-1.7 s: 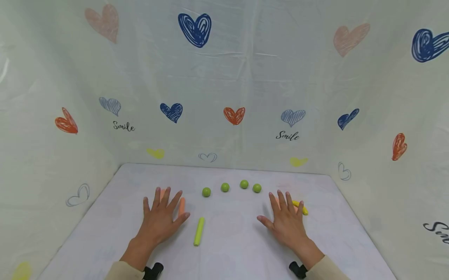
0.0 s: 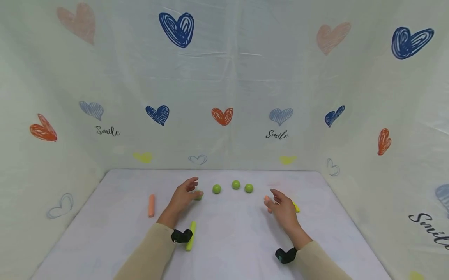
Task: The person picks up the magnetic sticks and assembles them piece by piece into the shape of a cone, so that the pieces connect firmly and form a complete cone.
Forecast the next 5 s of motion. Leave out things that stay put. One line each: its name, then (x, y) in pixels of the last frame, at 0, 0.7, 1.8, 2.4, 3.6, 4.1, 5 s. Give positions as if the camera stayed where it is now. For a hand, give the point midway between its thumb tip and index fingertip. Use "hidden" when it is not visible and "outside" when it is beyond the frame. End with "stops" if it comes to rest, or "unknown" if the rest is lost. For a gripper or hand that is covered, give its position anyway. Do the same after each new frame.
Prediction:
green magnetic ball: (199, 195) (199, 194) (202, 199) (216, 204) (232, 222) stops
curved pink magnetic stick: (267, 201) (266, 204) (264, 208) (263, 206) (246, 220) (244, 222) (239, 236)
left hand: (196, 186) (197, 191) (202, 200) (217, 206) (231, 225) stops
right hand: (268, 197) (265, 205) (263, 211) (261, 209) (242, 222) (242, 225) (238, 233)

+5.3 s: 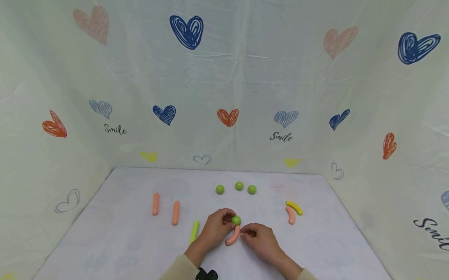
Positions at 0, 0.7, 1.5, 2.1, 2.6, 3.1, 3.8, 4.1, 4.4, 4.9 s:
green magnetic ball: (236, 220) (240, 225) (242, 229) stops
curved pink magnetic stick: (292, 215) (292, 215) (292, 215) (290, 212) (281, 216) (272, 219) (274, 218) (273, 217) (274, 216) (259, 220)
left hand: (234, 224) (238, 231) (235, 237) stops
right hand: (238, 237) (245, 234) (266, 220) (287, 211) (278, 219) (269, 218) (269, 221) (269, 219) (269, 217) (255, 222)

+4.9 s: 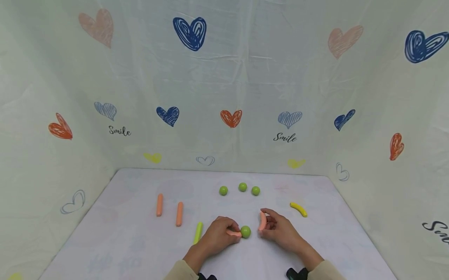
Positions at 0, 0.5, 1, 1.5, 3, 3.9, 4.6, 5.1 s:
curved pink magnetic stick: (234, 233) (234, 233) (235, 234) (234, 234) (241, 239) (247, 245) stops
curved pink magnetic stick: (263, 222) (257, 222) (257, 223) (256, 223) (253, 220) (247, 216) stops
left hand: (238, 239) (238, 239) (238, 240) (238, 240) (241, 242) (241, 239) (220, 187) (223, 190)
right hand: (258, 224) (252, 224) (251, 226) (251, 225) (250, 229) (250, 231) stops

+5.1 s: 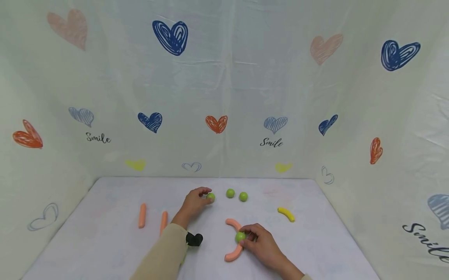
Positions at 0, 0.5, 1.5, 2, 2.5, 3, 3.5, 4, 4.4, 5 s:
green magnetic ball: (210, 198) (210, 198) (216, 205) (220, 216) (224, 219) stops
left hand: (210, 197) (210, 200) (215, 207) (220, 219) (224, 222) stops

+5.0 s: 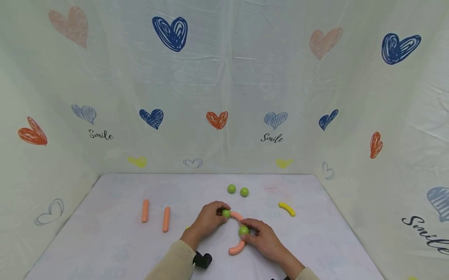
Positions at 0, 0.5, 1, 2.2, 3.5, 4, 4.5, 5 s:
green magnetic ball: (243, 231) (242, 232) (242, 232) (233, 236) hidden hidden hidden hidden
green magnetic ball: (226, 213) (226, 212) (227, 213) (244, 217) (243, 230) stops
curved pink magnetic stick: (238, 249) (235, 248) (235, 248) hidden (220, 211) stops
curved pink magnetic stick: (237, 216) (237, 217) (237, 218) (244, 232) (232, 234) stops
left hand: (226, 217) (225, 215) (231, 229) (234, 238) stops
right hand: (238, 232) (239, 234) (239, 235) (247, 222) (241, 234) (247, 229) (279, 205) (288, 204)

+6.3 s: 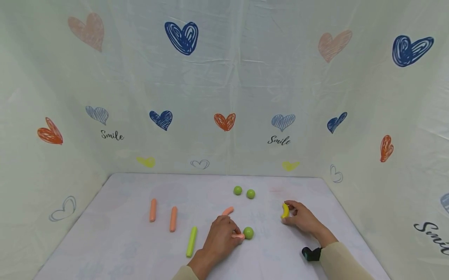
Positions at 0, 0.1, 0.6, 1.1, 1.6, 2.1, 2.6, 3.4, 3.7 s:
curved yellow magnetic stick: (286, 211) (286, 211) (288, 211) (285, 211) (264, 221) (259, 223) (256, 223) (253, 222) (251, 219)
right hand: (282, 214) (283, 215) (284, 212) (280, 214) (259, 223) (254, 225) (252, 225) (256, 225) (250, 234)

